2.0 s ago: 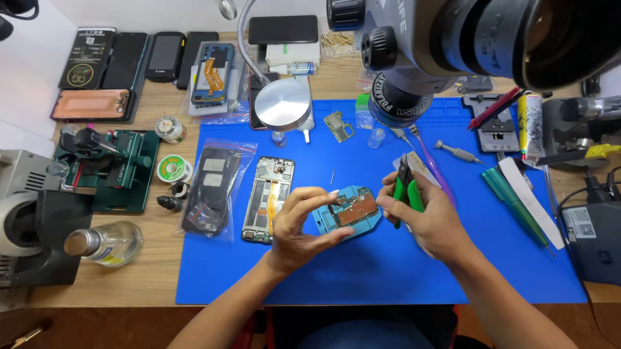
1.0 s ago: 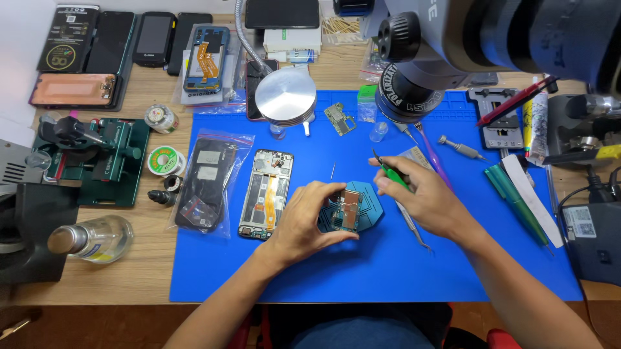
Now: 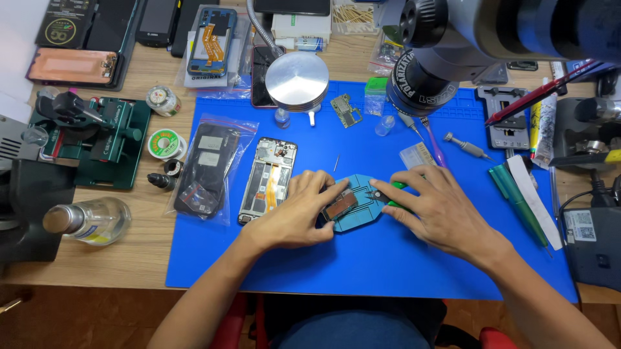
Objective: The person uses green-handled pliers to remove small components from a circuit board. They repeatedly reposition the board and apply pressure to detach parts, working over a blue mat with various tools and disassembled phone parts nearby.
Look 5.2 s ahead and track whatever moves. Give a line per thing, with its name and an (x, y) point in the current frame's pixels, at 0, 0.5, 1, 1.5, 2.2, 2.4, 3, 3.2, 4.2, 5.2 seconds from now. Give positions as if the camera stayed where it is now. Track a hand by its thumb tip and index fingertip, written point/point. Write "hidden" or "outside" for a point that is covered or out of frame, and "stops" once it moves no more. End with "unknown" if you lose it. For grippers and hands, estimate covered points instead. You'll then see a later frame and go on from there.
green-handled cutting pliers: (393, 196) (381, 196) (375, 196) (374, 196) (373, 197) (374, 196) (378, 196) (375, 197) stops
left hand: (329, 227)/(350, 182) (326, 216)/(345, 184) (335, 211)/(342, 191) stops
right hand: (386, 207)/(378, 184) (370, 212)/(365, 194) (366, 213)/(364, 197) (365, 212)/(362, 197) (370, 211)/(365, 200) (369, 209)/(366, 198) (369, 213)/(367, 197) (368, 211)/(365, 199) stops

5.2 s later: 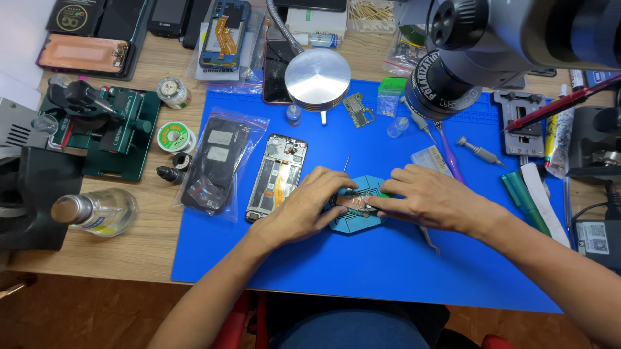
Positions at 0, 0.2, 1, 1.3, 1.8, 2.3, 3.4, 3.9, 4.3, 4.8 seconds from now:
green-handled cutting pliers: (383, 200) (382, 199) (413, 200) (405, 198) (397, 200) (393, 199) (415, 207) (412, 200) (406, 194) (400, 194)
small phone circuit board with copper shield: (354, 202) (353, 201) (356, 202) (358, 199) (358, 199) (357, 197) (366, 201) (375, 175) (371, 154) (368, 157)
left hand: (344, 208)/(355, 187) (344, 208)/(355, 187) (346, 210)/(353, 188) (351, 210)/(351, 189) (349, 209)/(353, 187) (349, 210)/(354, 188) (358, 214)/(362, 171) (371, 177)/(377, 148) (359, 150)/(378, 128) (355, 156)/(373, 130)
right hand: (378, 213)/(377, 204) (378, 212)/(377, 204) (399, 209)/(396, 186) (398, 212)/(391, 190) (389, 217)/(383, 197) (386, 215)/(380, 197) (385, 224)/(394, 185) (378, 202)/(395, 174) (389, 199)/(399, 170) (383, 195)/(390, 170)

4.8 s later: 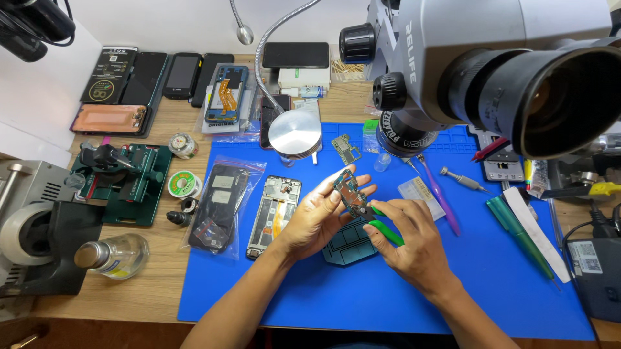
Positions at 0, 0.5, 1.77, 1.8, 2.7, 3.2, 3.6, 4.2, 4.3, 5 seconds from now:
green-handled cutting pliers: (384, 225) (382, 225) (385, 226) (385, 226) (383, 225) (387, 227) (381, 224) (393, 222) (395, 222) (400, 224)
small phone circuit board with copper shield: (351, 193) (350, 193) (350, 194) (350, 194) (351, 194) (351, 195) (351, 195) (344, 189) (345, 189) (355, 213)
left hand: (338, 194)/(356, 168) (340, 193)/(354, 170) (346, 197)/(354, 170) (347, 198)/(354, 171) (346, 196)/(352, 170) (347, 197)/(352, 170) (348, 197)/(350, 170) (338, 192)/(345, 165) (336, 191)/(345, 166) (356, 233)/(351, 196)
right hand: (369, 227)/(373, 204) (367, 227)/(371, 204) (369, 224)/(371, 216) (370, 224)/(371, 216) (366, 225)/(372, 211) (373, 223)/(370, 220) (365, 224)/(372, 205) (379, 222)/(377, 207) (382, 221)/(382, 205) (385, 228)/(386, 206)

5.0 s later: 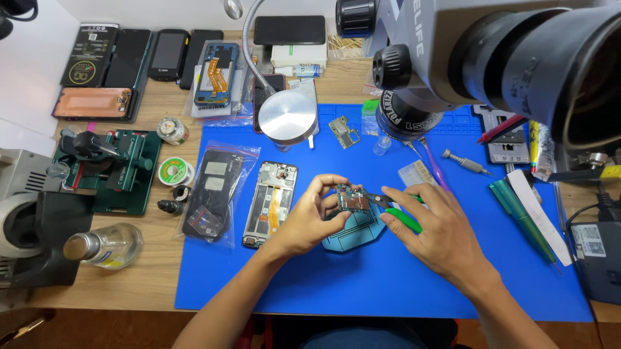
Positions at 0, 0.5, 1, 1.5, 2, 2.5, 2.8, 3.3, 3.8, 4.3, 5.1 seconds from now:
green-handled cutting pliers: (400, 210) (388, 218) (380, 210) (378, 208) (379, 208) (380, 206) (385, 207) (392, 184) (378, 190) (388, 193) (383, 182)
small phone circuit board with copper shield: (352, 199) (344, 203) (341, 205) (340, 206) (339, 205) (340, 206) (341, 200) (347, 189) (339, 210) (332, 185) (342, 182)
left hand: (353, 219)/(349, 181) (333, 220)/(335, 188) (330, 220)/(331, 191) (329, 219)/(331, 190) (329, 220)/(330, 193) (329, 221)/(330, 193) (334, 215)/(332, 184) (346, 211)/(330, 178) (313, 176)/(360, 183) (322, 160)/(353, 160) (319, 179)/(336, 150)
right hand: (384, 214)/(385, 191) (377, 224)/(372, 202) (367, 224)/(358, 205) (366, 223)/(356, 204) (365, 222)/(356, 204) (369, 220)/(360, 201) (374, 211)/(367, 185) (374, 191)/(377, 173) (360, 197)/(357, 182) (373, 198)/(374, 170) (362, 190)/(368, 178)

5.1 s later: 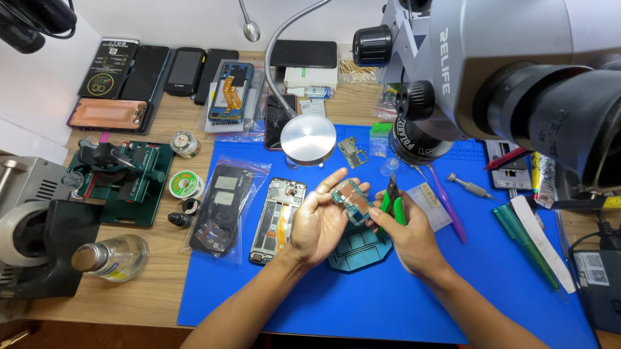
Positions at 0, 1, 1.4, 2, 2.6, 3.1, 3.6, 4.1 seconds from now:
green-handled cutting pliers: (392, 203) (392, 218) (374, 223) (373, 228) (386, 213) (373, 247) (358, 246) (360, 245)
small phone circuit board with copper shield: (352, 202) (353, 210) (345, 205) (345, 204) (332, 195) (348, 176) (342, 186) (342, 191)
left hand: (330, 198)/(347, 169) (341, 203)/(367, 186) (334, 199)/(360, 178) (334, 197)/(353, 173) (315, 181)/(332, 158) (331, 157)/(358, 145) (322, 165)/(358, 161) (323, 178)/(357, 173)
right hand: (372, 210)/(377, 198) (371, 221)/(377, 196) (356, 227)/(358, 204) (355, 229)/(358, 207) (374, 227)/(373, 200) (368, 243)/(361, 243) (363, 225)/(330, 244) (364, 217)/(337, 247)

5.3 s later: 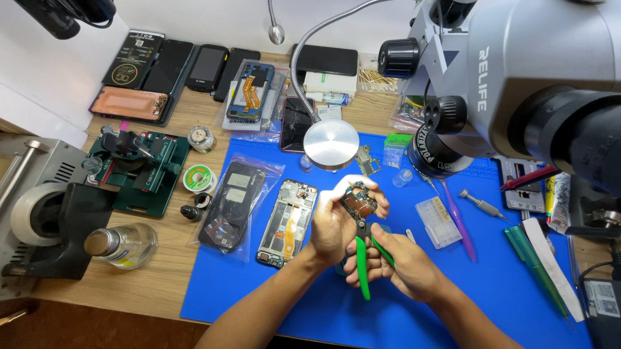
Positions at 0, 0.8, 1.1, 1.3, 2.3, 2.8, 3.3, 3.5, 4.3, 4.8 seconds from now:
green-handled cutting pliers: (368, 252) (367, 250) (365, 251) (365, 251) (367, 251) (370, 252) (369, 253) (369, 252) (376, 252) (392, 255)
small phone circuit board with copper shield: (358, 202) (358, 202) (358, 202) (358, 203) (359, 204) (359, 205) (359, 204) (359, 204) (361, 206) (373, 210)
left hand: (342, 191)/(374, 189) (343, 189)/(373, 190) (344, 187)/(374, 190) (345, 188)/(374, 191) (347, 188)/(376, 192) (349, 189)/(377, 194) (346, 187)/(376, 190) (346, 187)/(376, 189) (353, 187)/(383, 192) (374, 190)/(404, 200)
right hand: (374, 226)/(347, 252) (372, 225)/(348, 250) (371, 226)/(349, 249) (371, 225)/(350, 250) (373, 225)/(352, 249) (373, 226)/(356, 252) (373, 229)/(355, 254) (374, 227)/(355, 251) (375, 227)/(363, 253) (382, 225)/(379, 260)

